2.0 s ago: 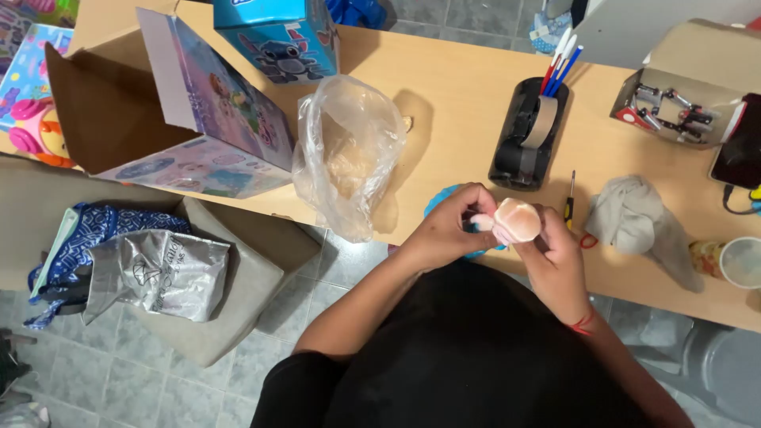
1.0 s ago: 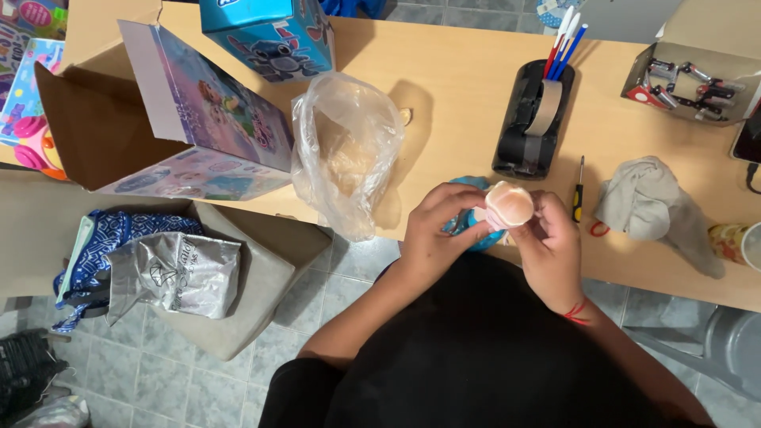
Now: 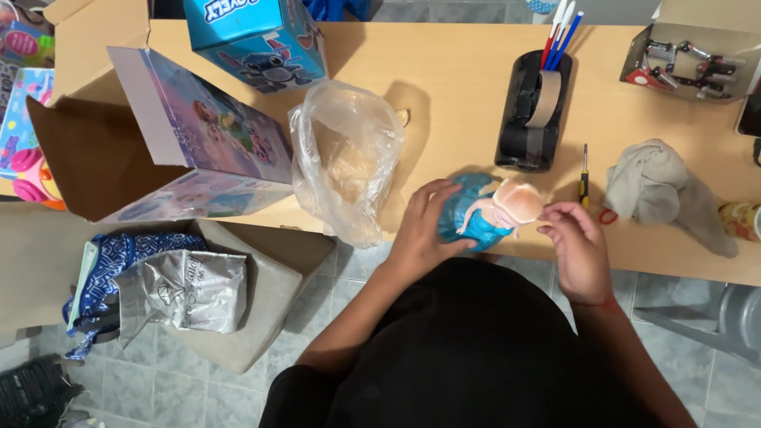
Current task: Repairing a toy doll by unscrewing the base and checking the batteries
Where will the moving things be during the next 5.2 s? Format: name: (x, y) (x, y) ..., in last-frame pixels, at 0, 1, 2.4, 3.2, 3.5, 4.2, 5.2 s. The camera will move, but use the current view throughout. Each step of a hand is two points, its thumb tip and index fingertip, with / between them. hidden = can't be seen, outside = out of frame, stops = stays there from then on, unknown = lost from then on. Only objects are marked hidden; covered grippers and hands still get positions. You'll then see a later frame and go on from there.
doll in a blue gown: (482, 212) (457, 201) (457, 210) (484, 185) (474, 208) (511, 239) (521, 220)
beige cloth: (660, 190) (660, 190) (647, 184) (530, 235) (620, 305) (655, 252) (732, 200)
left hand: (474, 246)/(459, 185) (451, 214)/(448, 179) (424, 166)/(461, 168) (480, 185)/(498, 177) (397, 177)/(434, 146) (469, 164)/(523, 140) (458, 195)/(490, 188)
right hand: (552, 216)/(550, 209) (492, 236)/(494, 208) (677, 194)/(681, 166) (532, 297)/(505, 266) (655, 322)/(592, 299) (625, 278)/(549, 171) (682, 180)/(720, 182)

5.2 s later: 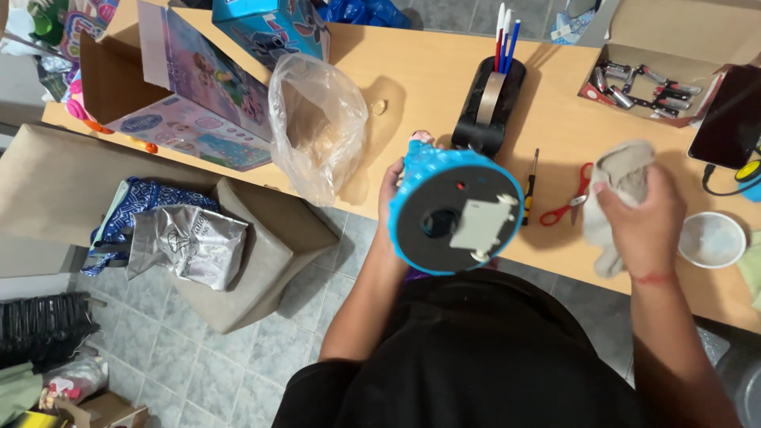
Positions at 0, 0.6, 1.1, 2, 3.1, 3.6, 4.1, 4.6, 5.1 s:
doll in a blue gown: (449, 202) (455, 225) (463, 257) (419, 284) (423, 227) (448, 188) (432, 164) (397, 144) (328, 108)
yellow and black screwdriver: (529, 190) (529, 190) (529, 190) (529, 190) (542, 208) (509, 77) (400, 0) outside (323, 47)
left hand: (394, 168)/(426, 169) (409, 202)/(426, 210) (423, 264)/(430, 278) (366, 325)/(405, 204) (433, 280)/(379, 192) (424, 251)/(397, 138) (392, 219)/(398, 107) (363, 196)/(377, 83) (321, 172)/(314, 62)
right hand: (600, 185)/(633, 191) (455, 306)/(529, 196) (510, 336)/(540, 193) (519, 203)/(532, 194) (548, 230)/(592, 205) (545, 82)/(552, 78) (432, 12)/(457, 25) outside/(414, 12) (364, 62)/(394, 135)

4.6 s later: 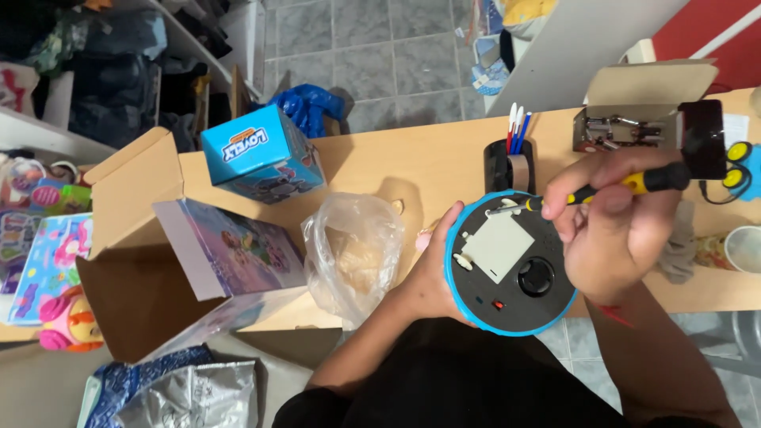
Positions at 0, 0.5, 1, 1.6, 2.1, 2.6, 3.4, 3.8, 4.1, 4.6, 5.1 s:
doll in a blue gown: (505, 264) (469, 269) (473, 272) (490, 260) (527, 268) (575, 286) (624, 308) (618, 310) (585, 308) (643, 340) (660, 347)
yellow and black screwdriver: (601, 191) (584, 258) (606, 285) (580, 255) (622, 252) (672, 258) (659, 273) (690, 259) (652, 249) (673, 269) (696, 291)
left hand: (486, 327)/(454, 207) (474, 335)/(448, 230) (482, 340)/(490, 257) (512, 315)/(502, 238) (555, 322)/(542, 248) (606, 339)/(597, 268) (655, 336)/(653, 295) (648, 335)/(645, 293) (634, 324)/(656, 284) (676, 397)/(628, 282) (695, 422)/(638, 285)
right hand: (618, 188)/(605, 179) (676, 279)/(626, 304) (646, 303)/(597, 254) (569, 295)/(607, 243) (645, 243)/(672, 264) (709, 271)/(705, 261) (705, 248)/(706, 276) (659, 273)/(651, 268) (621, 261)/(616, 260) (639, 276)/(639, 279) (659, 291)/(652, 281)

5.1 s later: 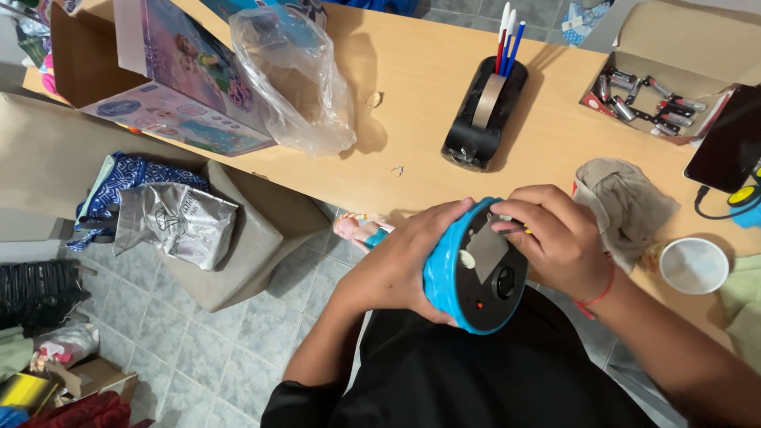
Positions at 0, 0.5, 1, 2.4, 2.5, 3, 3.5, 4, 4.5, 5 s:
doll in a blue gown: (461, 264) (456, 218) (469, 208) (422, 237) (409, 233) (355, 204) (335, 192) (336, 181) (328, 186) (317, 189)
yellow and black screwdriver: (521, 229) (595, 249) (590, 279) (554, 202) stops
white battery cover: (485, 250) (485, 250) (485, 250) (485, 250) (485, 250) (438, 242) (420, 237) (415, 229) (408, 222) (386, 223)
left hand: (456, 335)/(471, 203) (456, 270)/(454, 163) (465, 255)/(474, 157) (429, 293)/(423, 181) (414, 289)/(411, 174) (344, 257)/(377, 151) (324, 231)/(373, 136) (317, 223)/(375, 134) (308, 227)/(364, 145) (304, 229)/(350, 143)
right hand: (494, 221)/(496, 211) (583, 233)/(580, 233) (575, 269)/(578, 262) (447, 198)/(443, 187) (435, 194)/(432, 181) (374, 172)/(373, 162) (335, 148)/(345, 148) (350, 143)/(354, 142) (331, 179)/(347, 185) (325, 151)/(328, 150)

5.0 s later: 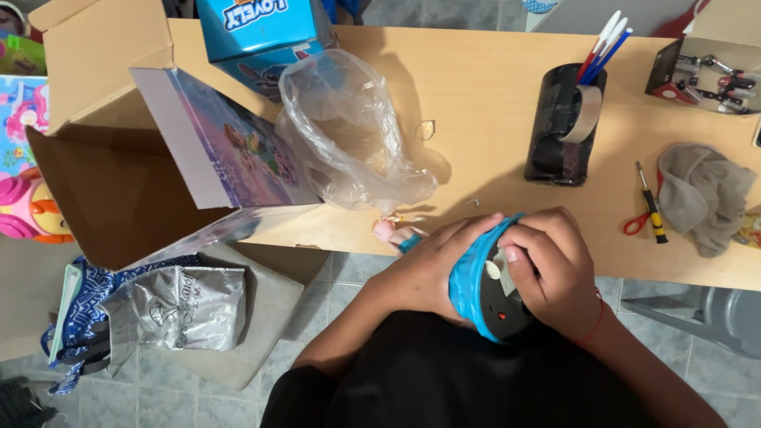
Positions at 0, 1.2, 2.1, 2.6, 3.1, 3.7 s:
doll in a blue gown: (476, 279) (461, 249) (374, 259) (471, 267) (575, 275) (670, 296)
white battery cover: (503, 272) (540, 189) (482, 158) stops
left hand: (481, 333)/(498, 215) (450, 305)/(431, 199) (349, 419)/(310, 305) unknown
right hand: (514, 247)/(501, 240) (564, 174)/(566, 161) (469, 200)/(471, 195) (580, 208)/(588, 198) (750, 264)/(758, 265) outside

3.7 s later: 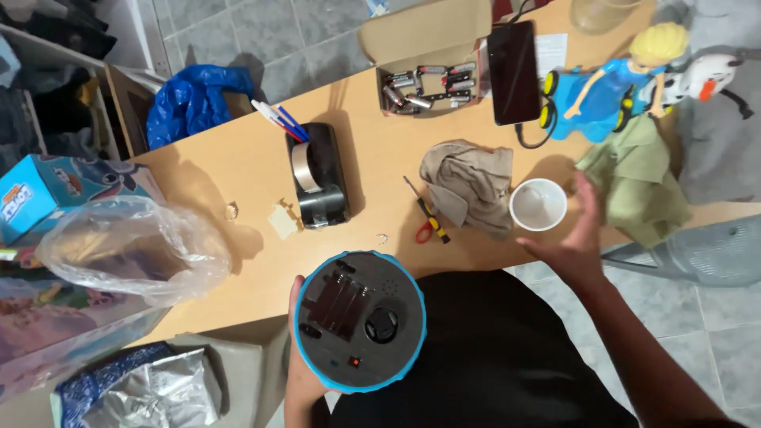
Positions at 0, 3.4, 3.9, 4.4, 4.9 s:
doll in a blue gown: (359, 321) hidden hidden (392, 284) (399, 292)
yellow cup with white inside: (537, 204) hidden hidden (710, 312) (515, 157)

